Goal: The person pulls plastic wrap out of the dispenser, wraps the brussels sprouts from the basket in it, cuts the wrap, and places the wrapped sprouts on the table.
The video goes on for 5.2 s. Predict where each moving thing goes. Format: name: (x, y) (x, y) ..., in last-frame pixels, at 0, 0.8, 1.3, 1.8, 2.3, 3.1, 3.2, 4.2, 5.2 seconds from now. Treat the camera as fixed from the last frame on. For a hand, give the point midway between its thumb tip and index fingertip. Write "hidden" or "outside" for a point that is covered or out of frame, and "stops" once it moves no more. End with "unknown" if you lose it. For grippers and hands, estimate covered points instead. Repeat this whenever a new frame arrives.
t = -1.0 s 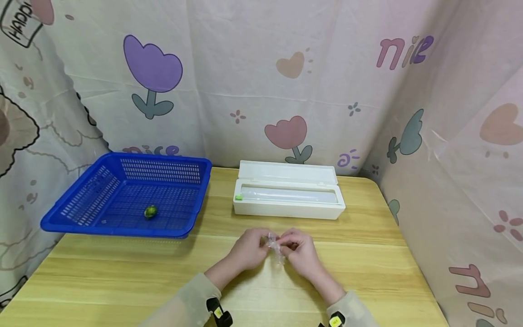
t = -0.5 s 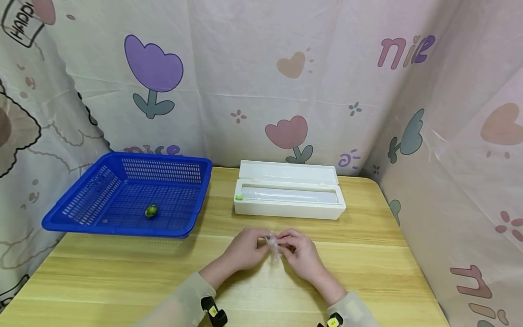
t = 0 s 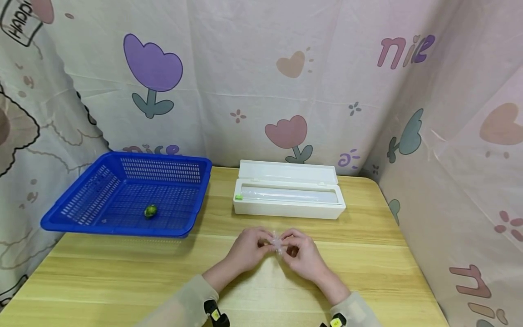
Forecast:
right hand: (272, 253) (271, 246) (272, 241) (271, 244) (270, 243) (268, 249) (269, 247) (268, 245) (267, 239)

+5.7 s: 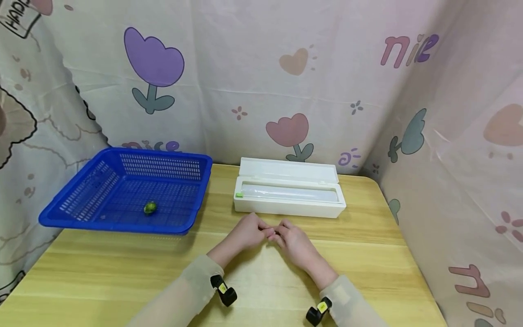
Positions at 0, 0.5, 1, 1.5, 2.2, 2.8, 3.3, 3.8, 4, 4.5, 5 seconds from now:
plastic-wrapped brussels sprout: (272, 233) (272, 235) (271, 232) (269, 234) (271, 234) (268, 238) (268, 237) (276, 238) (295, 236) (345, 227) (374, 229)
left hand: (269, 234) (268, 238) (267, 235) (264, 233) (267, 238) (267, 243) (264, 245) (263, 246) (263, 245) (264, 235) (257, 231)
right hand: (265, 237) (264, 236) (262, 237) (261, 238) (264, 239) (261, 243) (261, 245) (270, 242) (290, 241) (341, 230) (369, 230)

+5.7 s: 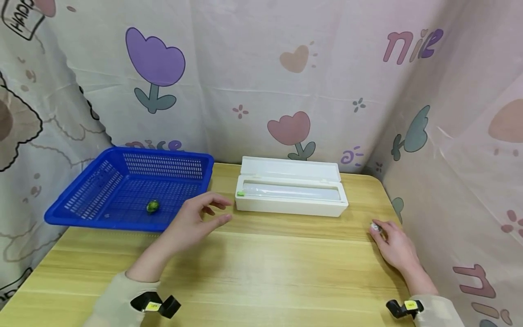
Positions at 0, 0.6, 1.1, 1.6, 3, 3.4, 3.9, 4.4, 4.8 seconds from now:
sheet of clear plastic wrap: hidden hidden hidden (295, 193) (293, 189) (296, 188) (301, 186) stops
left hand: (225, 213) (226, 206) (239, 195) (249, 187) (250, 189) (254, 191) (272, 194) (271, 189) (261, 186)
right hand: (371, 225) (371, 221) (355, 209) (333, 200) (328, 190) (330, 183) stops

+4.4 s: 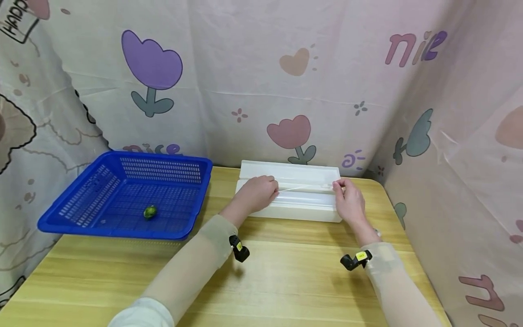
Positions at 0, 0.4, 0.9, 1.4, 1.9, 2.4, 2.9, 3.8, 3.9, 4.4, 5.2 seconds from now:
sheet of clear plastic wrap: (302, 190) (300, 189) (295, 191) (290, 193) (291, 189) (292, 187) (294, 182) (295, 175) (295, 174) (297, 169) (299, 162)
left hand: (270, 194) (261, 191) (253, 192) (245, 188) (245, 181) (244, 175) (244, 166) (244, 151) (244, 149) (244, 139) (244, 124)
right hand: (332, 184) (333, 184) (333, 185) (327, 194) (332, 192) (333, 184) (338, 176) (347, 164) (349, 163) (354, 154) (363, 139)

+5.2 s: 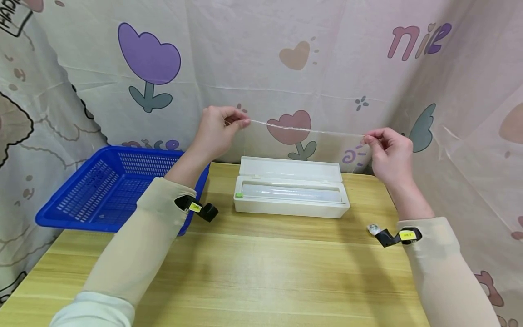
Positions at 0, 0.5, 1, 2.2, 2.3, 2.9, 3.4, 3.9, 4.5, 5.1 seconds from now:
sheet of clear plastic wrap: (299, 158) (301, 155) (302, 159) (297, 221) (296, 225) (291, 238) stops
left hand: (243, 120) (242, 114) (242, 124) (237, 245) (236, 251) (233, 274) (232, 277) (234, 274) (234, 276) (231, 278)
right hand: (363, 136) (368, 129) (373, 136) (365, 227) (363, 234) (341, 270) (332, 281) (331, 282) (332, 283) (335, 286)

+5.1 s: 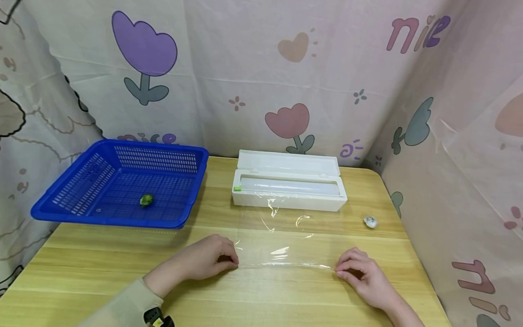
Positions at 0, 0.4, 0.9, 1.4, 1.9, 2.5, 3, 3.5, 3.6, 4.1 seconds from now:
left hand: (231, 271) (230, 276) (233, 274) (229, 275) (199, 220) (158, 172) (143, 178) (143, 198) (143, 200) (141, 195)
right hand: (333, 277) (328, 266) (326, 273) stops

